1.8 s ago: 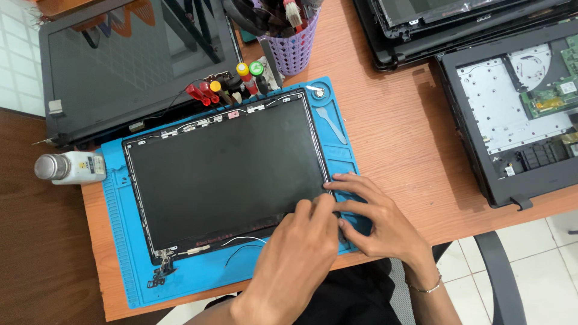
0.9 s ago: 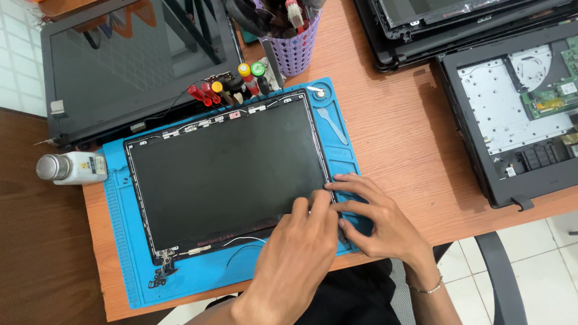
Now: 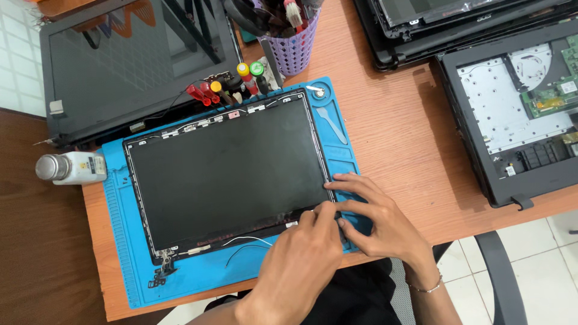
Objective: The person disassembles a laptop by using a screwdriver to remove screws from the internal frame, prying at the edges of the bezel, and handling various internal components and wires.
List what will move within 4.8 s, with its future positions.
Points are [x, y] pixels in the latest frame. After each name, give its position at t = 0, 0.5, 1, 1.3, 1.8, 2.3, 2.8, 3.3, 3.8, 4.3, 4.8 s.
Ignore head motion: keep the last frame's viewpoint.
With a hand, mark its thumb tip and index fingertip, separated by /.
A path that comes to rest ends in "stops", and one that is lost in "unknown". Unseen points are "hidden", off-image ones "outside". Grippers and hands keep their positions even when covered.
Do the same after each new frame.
lime green precision screwdriver: hidden hidden hidden hidden hidden hidden hidden [296, 234] [170, 256] [148, 233] [146, 229]
bezel-less laptop screen assembly with hinges and wires: [228, 176] [228, 176] [228, 176] [228, 176] [228, 176] [228, 176] [228, 176] [228, 176] [228, 176] [234, 189] [240, 185]
left hand: [314, 248]/[314, 231] [300, 240]/[303, 216] [324, 243]/[321, 232] [297, 242]/[301, 227] [316, 243]/[316, 228] [312, 244]/[311, 233] [314, 241]/[314, 231] [299, 240]/[288, 238] [172, 254]/[171, 248] [142, 242]/[153, 239] [137, 239]/[155, 234]
right hand: [343, 224]/[331, 211] [344, 223]/[331, 210] [344, 227]/[332, 209] [343, 224]/[331, 212] [343, 226]/[331, 211] [344, 224]/[331, 211] [344, 224]/[333, 212] [344, 223]/[332, 209] [317, 200]/[309, 185] [327, 183]/[334, 152] [331, 182]/[339, 143]

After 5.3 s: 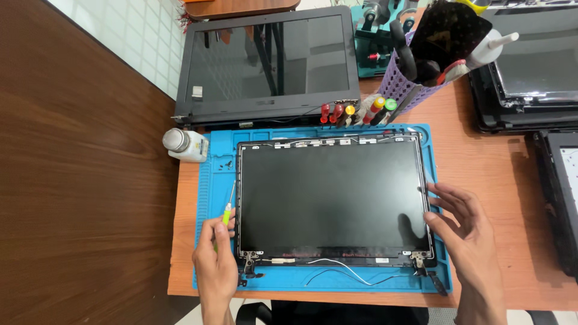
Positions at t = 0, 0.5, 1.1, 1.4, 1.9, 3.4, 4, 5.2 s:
lime green precision screwdriver: [227, 217] [232, 211] [283, 211] [310, 194] [401, 136] [409, 112] [407, 115] [424, 109]
left hand: [219, 223]/[231, 221] [223, 217]/[235, 218] [273, 220]/[279, 205] [334, 195]/[321, 188] [421, 130]/[412, 114] [437, 103]/[427, 94] [435, 106]/[425, 95] [433, 118]/[433, 96]
right hand: [427, 218]/[439, 188] [430, 220]/[439, 192] [414, 206]/[420, 178] [412, 181]/[417, 155] [427, 146]/[431, 127] [445, 150]/[426, 124] [441, 152]/[425, 127] [436, 142]/[434, 126]

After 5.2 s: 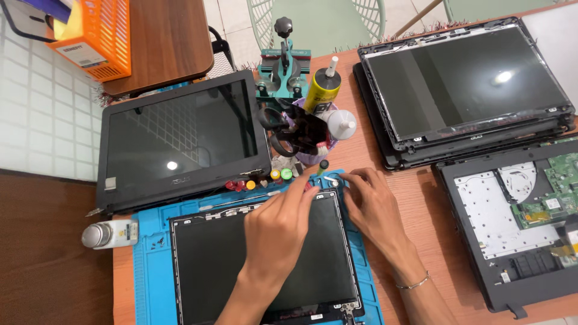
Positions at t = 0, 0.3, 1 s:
left hand: [316, 191]/[311, 171] [246, 223]/[245, 221] [178, 279]/[172, 270]
right hand: [345, 191]/[341, 176] [343, 194]/[342, 178] [344, 234]/[347, 216]

